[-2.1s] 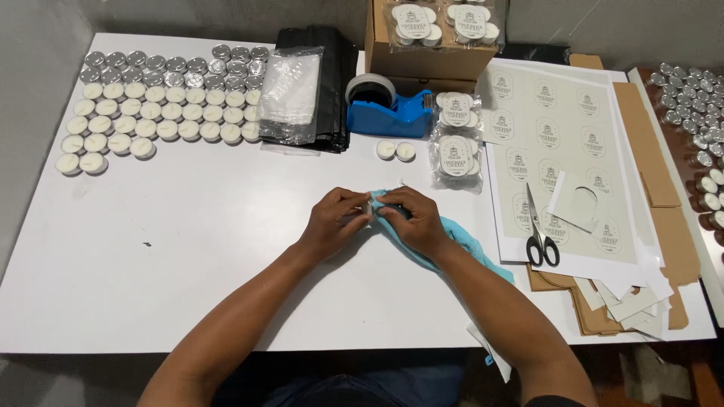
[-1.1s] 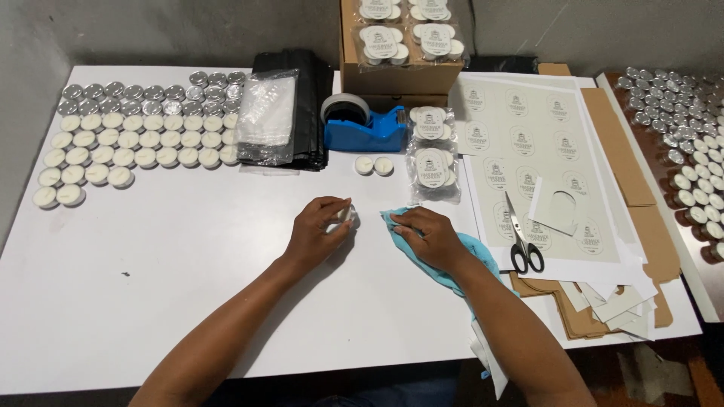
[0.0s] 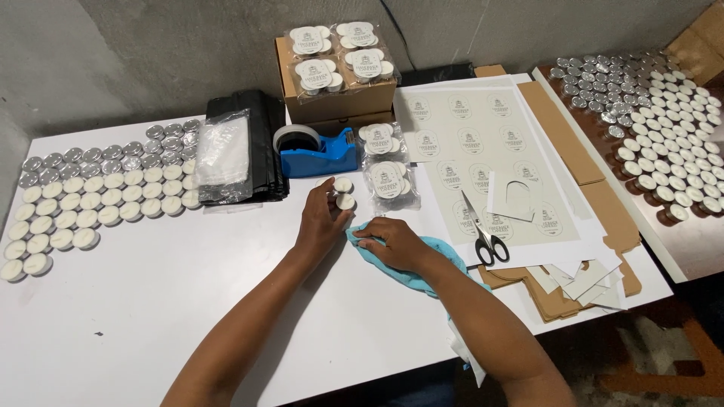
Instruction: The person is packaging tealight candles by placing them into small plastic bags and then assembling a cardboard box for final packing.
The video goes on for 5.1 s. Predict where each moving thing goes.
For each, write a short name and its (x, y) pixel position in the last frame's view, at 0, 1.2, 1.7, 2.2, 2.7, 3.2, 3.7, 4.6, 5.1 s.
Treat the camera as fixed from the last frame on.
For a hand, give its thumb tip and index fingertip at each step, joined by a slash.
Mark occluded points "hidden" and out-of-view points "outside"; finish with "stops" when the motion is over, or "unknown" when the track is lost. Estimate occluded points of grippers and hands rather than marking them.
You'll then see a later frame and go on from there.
light blue cloth: (416, 262) (405, 265) (399, 268) (401, 270) (401, 269) (399, 269) (392, 264) (375, 254) (377, 258)
white tealight candle: (37, 265) (37, 265) (37, 265) (34, 266) (55, 272) (171, 243) (281, 236) (307, 254) (314, 254)
left hand: (348, 213)/(332, 178) (236, 245)/(213, 227) (90, 274)/(63, 271) (45, 269)/(12, 266) (65, 273)/(41, 272) (175, 252)/(159, 237) (280, 252)/(275, 229) (309, 268)/(307, 249) (313, 264)/(309, 251)
right hand: (359, 240)/(355, 236) (356, 241)/(349, 235) (353, 244)/(346, 237) (354, 244)/(348, 239) (354, 243)/(346, 238) (348, 248)/(340, 240) (334, 238)/(325, 232) (312, 252)/(300, 245) (316, 252)/(302, 243)

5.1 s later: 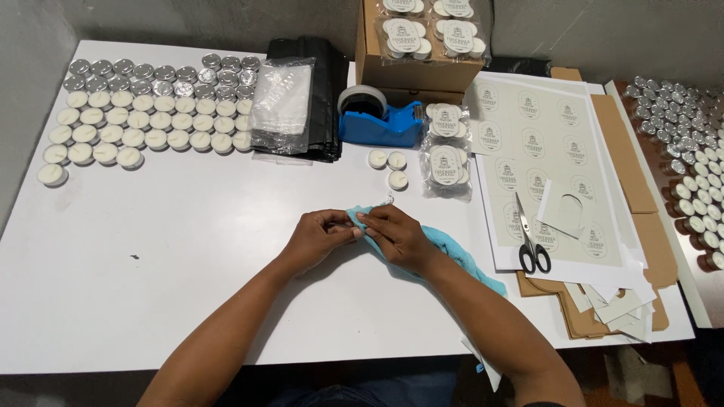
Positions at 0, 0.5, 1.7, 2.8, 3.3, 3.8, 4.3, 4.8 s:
light blue cloth: (432, 245) (431, 247) (434, 250) (431, 252) (433, 252) (436, 256) (457, 265) (463, 259)
white tealight candle: (356, 226) (363, 231) (365, 220) (356, 217) (362, 217) (365, 218) (366, 194) (383, 181)
left hand: (357, 236)/(352, 222) (361, 244)/(360, 226) (364, 233)/(367, 209) (359, 224)/(355, 206) (366, 228)/(360, 205) (368, 231)/(360, 208) (368, 202)/(363, 179) (384, 191)/(376, 158)
right hand: (369, 226)/(358, 215) (373, 222)/(359, 212) (375, 212)/(364, 203) (367, 225)/(363, 217) (376, 218)/(365, 209) (381, 227)/(371, 214) (407, 237)/(407, 228) (426, 225)/(425, 220)

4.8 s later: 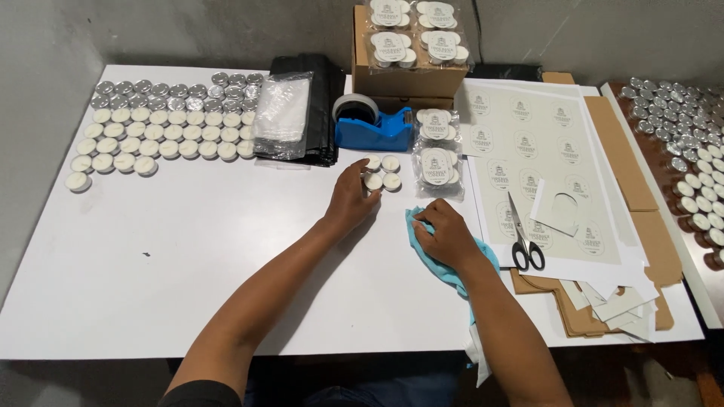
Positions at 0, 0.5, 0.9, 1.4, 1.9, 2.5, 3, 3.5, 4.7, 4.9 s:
left hand: (375, 191)/(366, 160) (315, 196)/(306, 184) (300, 181)/(283, 157) (317, 169)/(283, 158) (318, 162)/(284, 131) (297, 147)/(284, 155) (281, 151)/(278, 153) (275, 148)/(275, 142) (276, 158)/(279, 154) (278, 164)/(282, 161)

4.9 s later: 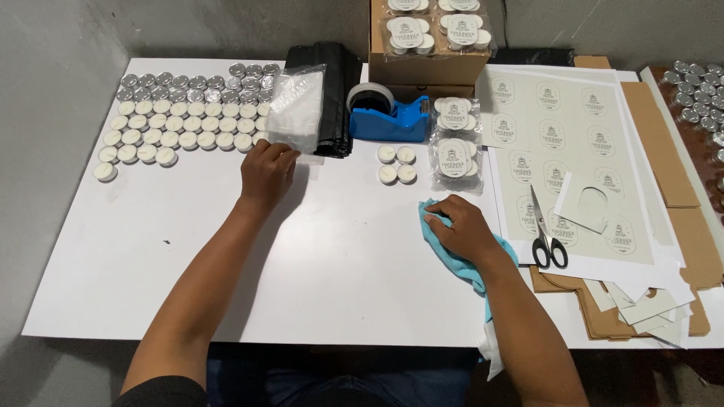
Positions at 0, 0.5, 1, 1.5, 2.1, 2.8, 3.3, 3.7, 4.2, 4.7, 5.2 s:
white tealight candle: (388, 174) (388, 174) (388, 174) (388, 174) (388, 174) (388, 174) (381, 183) (363, 206) (362, 219) (360, 219) (341, 225)
small clear plastic bag: (295, 138) (297, 169) (330, 212) (352, 218) (341, 261) (331, 247) (329, 245) (327, 252) stops
left hand: (291, 156)/(295, 153) (290, 170)/(297, 172) (303, 188)/(302, 183) (330, 217)/(324, 209) (347, 226)/(349, 226) (337, 226)/(329, 211) (335, 222)/(327, 212) (340, 229)/(332, 217) (345, 218)/(342, 213) (346, 235)/(338, 214) (348, 235)/(343, 215)
right hand: (432, 217)/(426, 210) (431, 216)/(426, 210) (424, 218)/(426, 211) (376, 212)/(367, 203) (357, 223)/(356, 224) (381, 191)/(394, 167) (380, 193)/(388, 176) (364, 216)/(362, 192) (361, 232)/(361, 209) (358, 231)/(361, 209) (374, 229)/(356, 202)

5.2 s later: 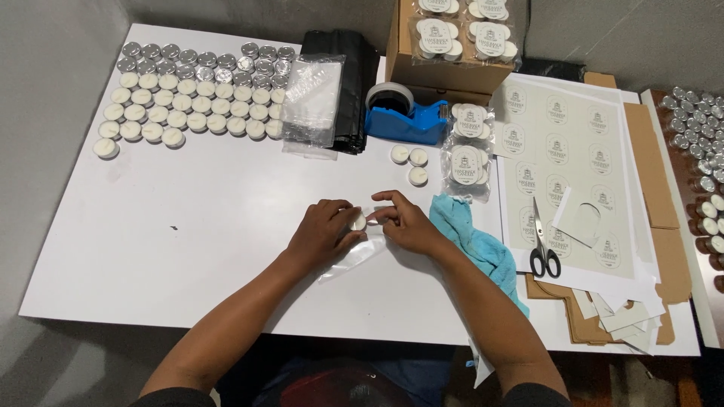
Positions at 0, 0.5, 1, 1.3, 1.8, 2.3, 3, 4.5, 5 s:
white tealight candle: (417, 176) (418, 175) (398, 194) (381, 207) (376, 220) (372, 225) (369, 230) (345, 248) (336, 259)
white tealight candle: (356, 222) (353, 211) (354, 215) (354, 215) (354, 215) (354, 215) (351, 220) (340, 231) (335, 235)
left hand: (364, 233)/(358, 211) (364, 220)/(354, 200) (332, 258)/(323, 220) (331, 266)/(320, 231) (333, 268)/(322, 233) (345, 272)/(331, 234) (335, 227)/(344, 209) (358, 264)/(339, 219) (359, 268)/(342, 224)
right hand: (390, 228)/(373, 200) (413, 186)/(427, 164) (397, 204)/(407, 178) (385, 217)/(387, 186) (394, 214)/(381, 186) (377, 212)/(375, 183) (379, 223)/(376, 189) (359, 228)/(352, 229) (355, 236)/(344, 236)

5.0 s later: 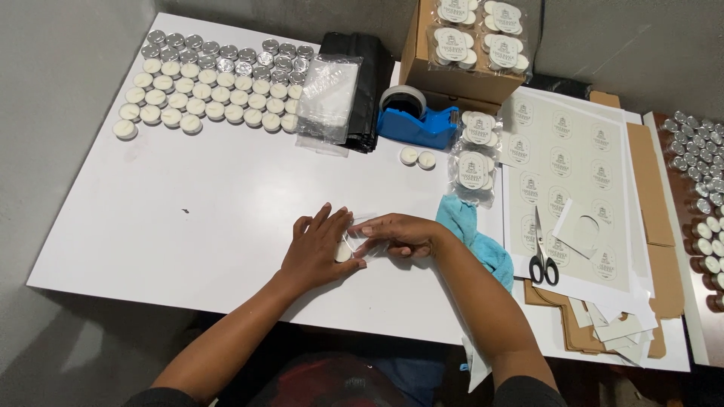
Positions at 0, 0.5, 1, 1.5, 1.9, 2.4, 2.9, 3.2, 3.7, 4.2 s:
white tealight candle: (342, 229) (337, 234) (330, 238) stops
white tealight candle: (427, 159) (427, 159) (424, 160) (414, 174) (390, 203) (385, 204) (367, 219) (356, 223) (347, 229) (345, 229)
left hand: (364, 263)/(350, 219) (366, 261)/(347, 215) (355, 267)/(333, 219) (339, 275)/(320, 232) (331, 273)/(318, 237) stops
right hand: (362, 231)/(351, 231) (385, 208)/(379, 206) (418, 174)/(431, 149) (415, 182)/(422, 167) (394, 214)/(393, 192) (393, 214)/(384, 180) (388, 213)/(374, 190) (376, 214)/(369, 193) (363, 224)/(363, 195) (363, 228)/(360, 195)

